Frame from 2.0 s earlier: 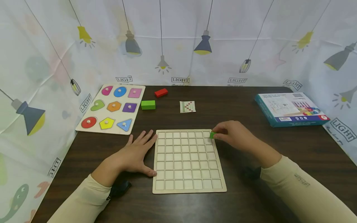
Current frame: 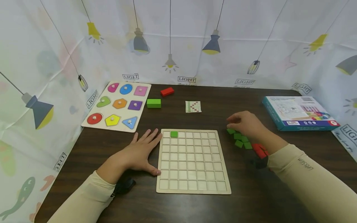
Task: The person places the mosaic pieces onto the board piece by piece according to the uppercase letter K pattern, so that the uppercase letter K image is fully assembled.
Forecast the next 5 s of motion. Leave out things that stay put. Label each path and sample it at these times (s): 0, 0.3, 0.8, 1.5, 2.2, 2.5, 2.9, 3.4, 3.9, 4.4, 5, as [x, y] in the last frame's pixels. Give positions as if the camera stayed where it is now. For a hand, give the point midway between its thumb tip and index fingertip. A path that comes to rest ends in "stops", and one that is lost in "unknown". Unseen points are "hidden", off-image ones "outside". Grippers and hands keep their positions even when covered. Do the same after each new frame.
green square mosaic tile: [238, 128] [238, 128] [238, 128] [205, 126] [174, 140] stops
right hand: [231, 123] [242, 126] [241, 127] [212, 125] [181, 138] [180, 138] [180, 138] [188, 134] [224, 125] [241, 132] [240, 134]

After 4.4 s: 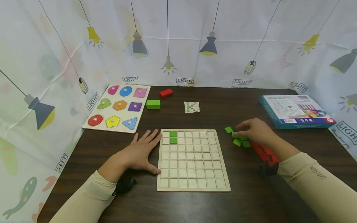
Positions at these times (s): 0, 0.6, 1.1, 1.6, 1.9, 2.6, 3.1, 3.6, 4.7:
green square mosaic tile: [235, 134] [235, 135] [235, 135] [214, 130] [187, 141] [174, 147] stops
right hand: [239, 131] [238, 133] [239, 134] [221, 129] [195, 139] [179, 144] [183, 143] [218, 126] [229, 126]

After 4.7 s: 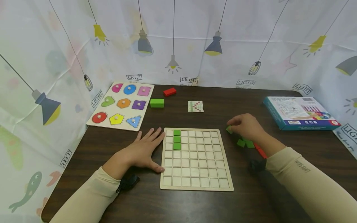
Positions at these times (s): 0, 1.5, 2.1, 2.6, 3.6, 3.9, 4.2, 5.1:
green square mosaic tile: [229, 129] [177, 154] stops
green square mosaic tile: [241, 143] [241, 143] [241, 143] [240, 143] [239, 142] [236, 143] [233, 141] [175, 160]
right hand: [233, 126] [179, 149] [180, 149] [214, 138] [243, 142] [242, 141] [239, 140] [183, 157]

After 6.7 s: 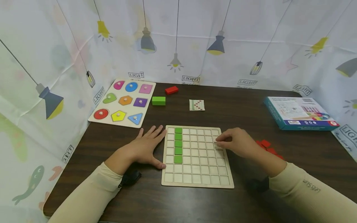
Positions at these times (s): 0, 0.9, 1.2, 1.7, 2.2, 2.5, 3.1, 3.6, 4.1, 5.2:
green square mosaic tile: [245, 143] [245, 143] [242, 143] [211, 148] [180, 166] stops
right hand: [221, 142] [247, 142] [246, 142] [218, 146] [186, 163] [183, 165] [183, 166] [192, 160] [216, 145] [247, 134]

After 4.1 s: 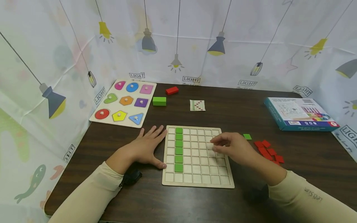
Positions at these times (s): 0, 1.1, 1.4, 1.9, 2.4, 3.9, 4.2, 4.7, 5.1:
green square mosaic tile: [247, 136] [245, 135] [246, 136] [224, 141] [195, 160] [177, 178] stops
right hand: [217, 145] [248, 134] [247, 135] [229, 138] [200, 156] [182, 175] [182, 177] [212, 157] [257, 136]

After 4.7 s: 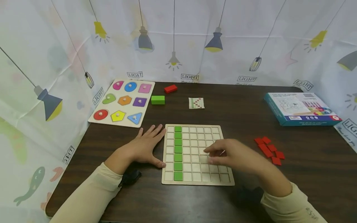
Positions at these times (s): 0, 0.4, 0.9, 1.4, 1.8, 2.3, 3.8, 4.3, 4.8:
red square mosaic tile: [266, 140] [266, 140] [266, 140] [265, 137] [242, 133] [214, 128] [208, 130] stops
right hand: [212, 156] [257, 133] [269, 139] [266, 137] [245, 129] [218, 125] [225, 127] [249, 136] [256, 139]

